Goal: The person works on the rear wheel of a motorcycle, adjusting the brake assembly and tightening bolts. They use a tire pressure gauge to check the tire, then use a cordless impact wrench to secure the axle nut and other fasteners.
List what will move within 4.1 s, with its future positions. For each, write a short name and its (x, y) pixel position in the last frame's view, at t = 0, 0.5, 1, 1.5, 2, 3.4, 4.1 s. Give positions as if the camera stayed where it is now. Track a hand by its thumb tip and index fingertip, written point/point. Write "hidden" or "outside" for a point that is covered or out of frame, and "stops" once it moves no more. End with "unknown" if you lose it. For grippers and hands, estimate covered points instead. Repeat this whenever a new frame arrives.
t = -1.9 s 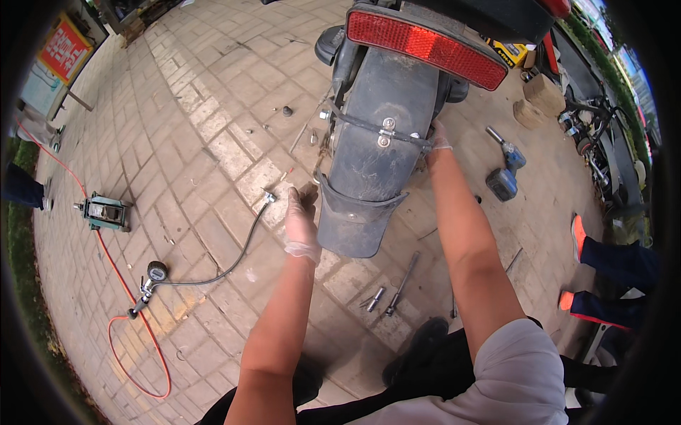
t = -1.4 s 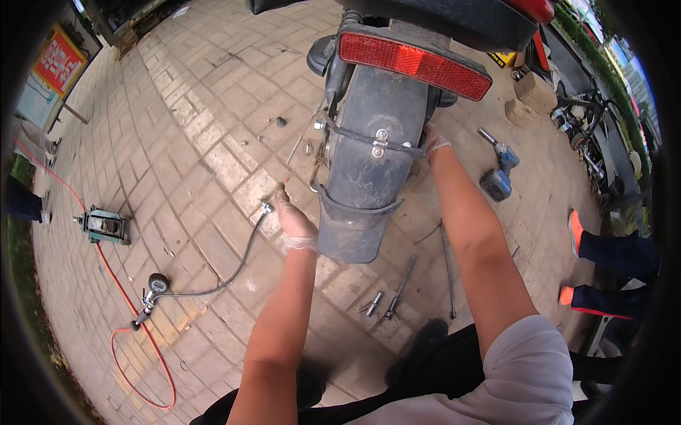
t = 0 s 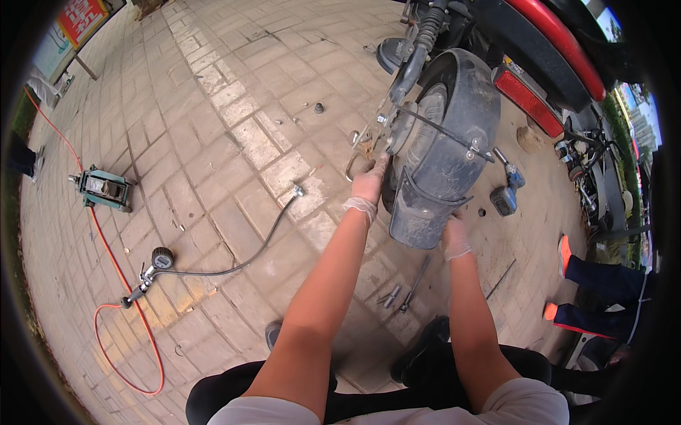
long steel pry bar: hidden hidden hidden (456, 272) (399, 298) (351, 207) (292, 143)
left hand: (382, 157)/(379, 160) (403, 150)/(390, 145) (397, 150)/(376, 157) (386, 165)/(380, 171) (352, 210)/(344, 218) (333, 193)/(339, 200) (265, 162)/(262, 158)
right hand: (444, 204)/(439, 201) (427, 231)/(432, 217) (436, 229)/(437, 219) (454, 281)/(459, 280) (408, 314)/(408, 317) (363, 186)/(351, 197) (339, 248)/(329, 227)

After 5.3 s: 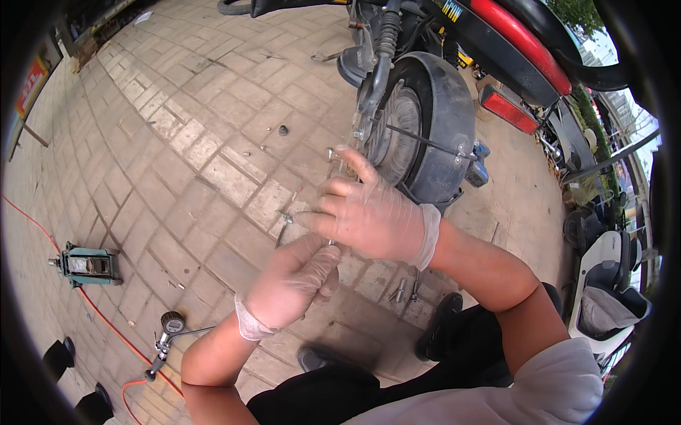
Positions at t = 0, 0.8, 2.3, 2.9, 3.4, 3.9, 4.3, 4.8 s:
long steel pry bar: (343, 175) (375, 95) (383, 93) (381, 100) (392, 106) (366, 105) (387, 90) (357, 101)
left hand: (318, 236)/(338, 248) (259, 223)/(286, 223) (269, 225)/(295, 225) (272, 225)/(298, 226) (297, 230)/(317, 234) (299, 235)/(318, 239) (295, 232)/(315, 235) (290, 235)/(309, 238)
right hand: (336, 226)/(306, 209) outside/(343, 3) outside/(389, 6) outside/(366, 32) outside/(409, 31) (384, 2)/(376, 34) outside/(393, 32) (344, 18)/(348, 47)

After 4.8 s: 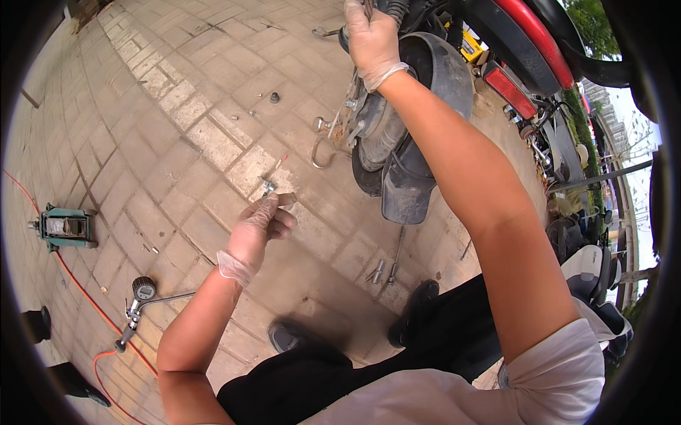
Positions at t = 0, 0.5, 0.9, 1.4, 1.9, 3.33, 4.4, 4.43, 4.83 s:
long steel pry bar: (356, 66) (368, 60) (318, 76) (234, 164) outside outside (401, 0) stops
L-shaped steel socket wrench: (397, 256) (397, 256) (397, 256) (392, 253) (388, 251) (555, 73) (432, 15) outside outside
left hand: (271, 198)/(290, 204) (271, 200)/(290, 206) (244, 183)/(258, 178) (240, 143)/(256, 154) outside (401, 12)/(404, 35) (396, 15)/(399, 30) (395, 14)/(398, 30) (391, 12)/(394, 28)
right hand: outside/(354, 13) outside/(370, 4) outside/(313, 5) (378, 273)/(382, 262) (384, 265)/(390, 265) (553, 46)/(547, 27) (476, 12)/(476, 13) (478, 29)/(477, 28) (488, 16)/(486, 4)

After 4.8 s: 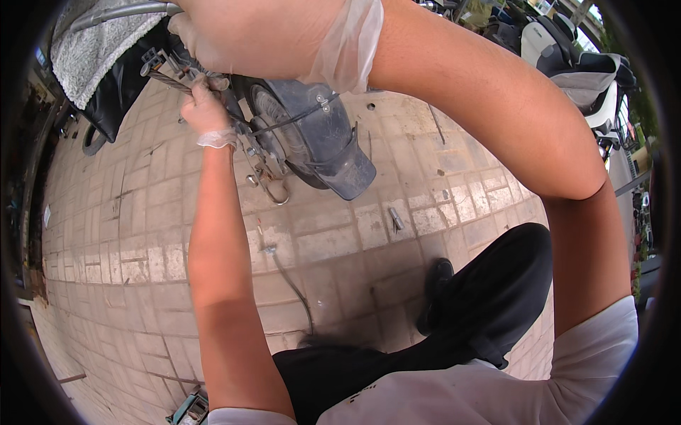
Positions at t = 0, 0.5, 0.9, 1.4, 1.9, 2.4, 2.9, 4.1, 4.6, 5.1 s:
long steel pry bar: (185, 89) (196, 158) (205, 194) (215, 224) (226, 272) (239, 311) stops
L-shaped steel socket wrench: (138, 11) (118, 8) (100, 6) (423, 170) (411, 179) stops
left hand: (199, 77)/(213, 83) (209, 79)/(210, 76) (209, 59)/(218, 61) (210, 241)/(212, 248) (260, 209)/(267, 215) (276, 199)/(276, 194) (280, 203)/(274, 200) (261, 228)/(266, 219) (226, 192)/(234, 187) (243, 157)/(248, 157)
right hand: (228, 49)/(220, 35) (201, 74)/(190, 67) (213, 68)/(194, 63) (436, 183)/(433, 182) (388, 105)/(385, 105) (314, 128)/(317, 123) (320, 125)/(326, 116) (307, 103)/(297, 104) (307, 111)/(302, 115) (348, 106)/(345, 109)

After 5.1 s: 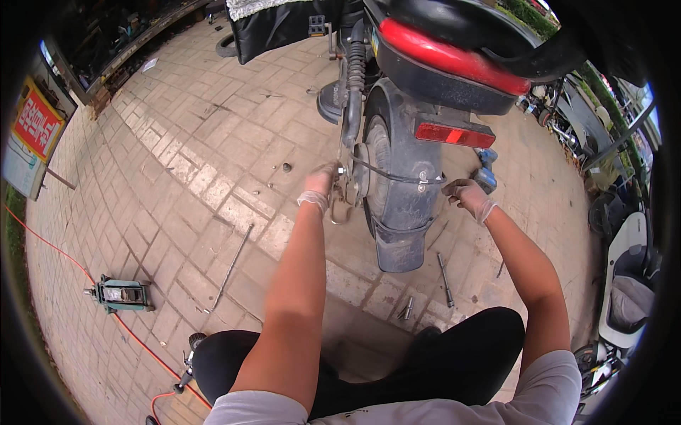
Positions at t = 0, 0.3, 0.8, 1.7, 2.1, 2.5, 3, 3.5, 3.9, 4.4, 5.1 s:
left hand: (334, 164)/(339, 166) (343, 161)/(344, 160) (354, 170)/(352, 167) (346, 159)/(347, 161) (327, 160)/(333, 159) (317, 155)/(325, 156) (308, 157)/(315, 158) (334, 163)/(335, 167) (355, 174)/(353, 172) (360, 175)/(356, 170) (334, 166)/(337, 168)
right hand: (447, 189)/(443, 189) (447, 198)/(445, 198) (441, 214)/(436, 209) (398, 226)/(384, 220) (388, 219)/(373, 208) (414, 199)/(411, 198) (410, 172)/(406, 168) (424, 173)/(420, 169) (489, 175)/(484, 176) (484, 161)/(480, 164) (484, 153)/(486, 156)

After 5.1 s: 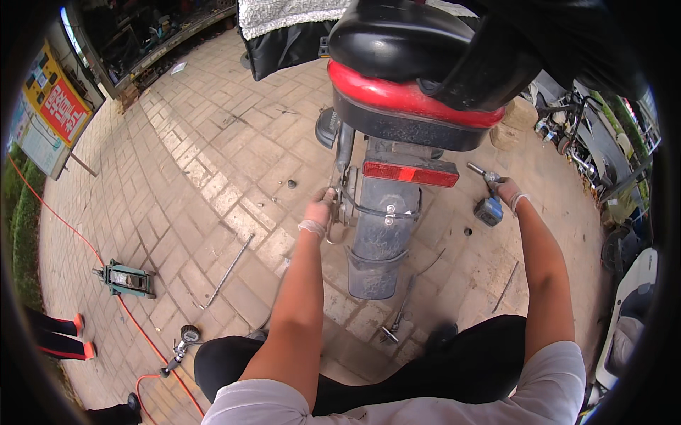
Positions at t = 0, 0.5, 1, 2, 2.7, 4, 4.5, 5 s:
blue cordless impact wrench: (493, 194) (486, 200) (498, 208) (451, 239) (449, 236) (588, 195) outside (232, 327)
left hand: (331, 188)/(335, 189) (314, 235)/(302, 225) (331, 276)/(317, 264) (329, 272)/(310, 263) (331, 266)/(314, 257) (209, 320)/(210, 323) (106, 224)/(109, 227) (232, 127)/(236, 131)
right hand: (489, 183)/(492, 186) (489, 198)/(489, 203) (496, 210)/(498, 208) (462, 231)/(450, 218) (462, 230)/(449, 215) (579, 235)/(578, 225) outside/(387, 411) (227, 300)/(247, 308)

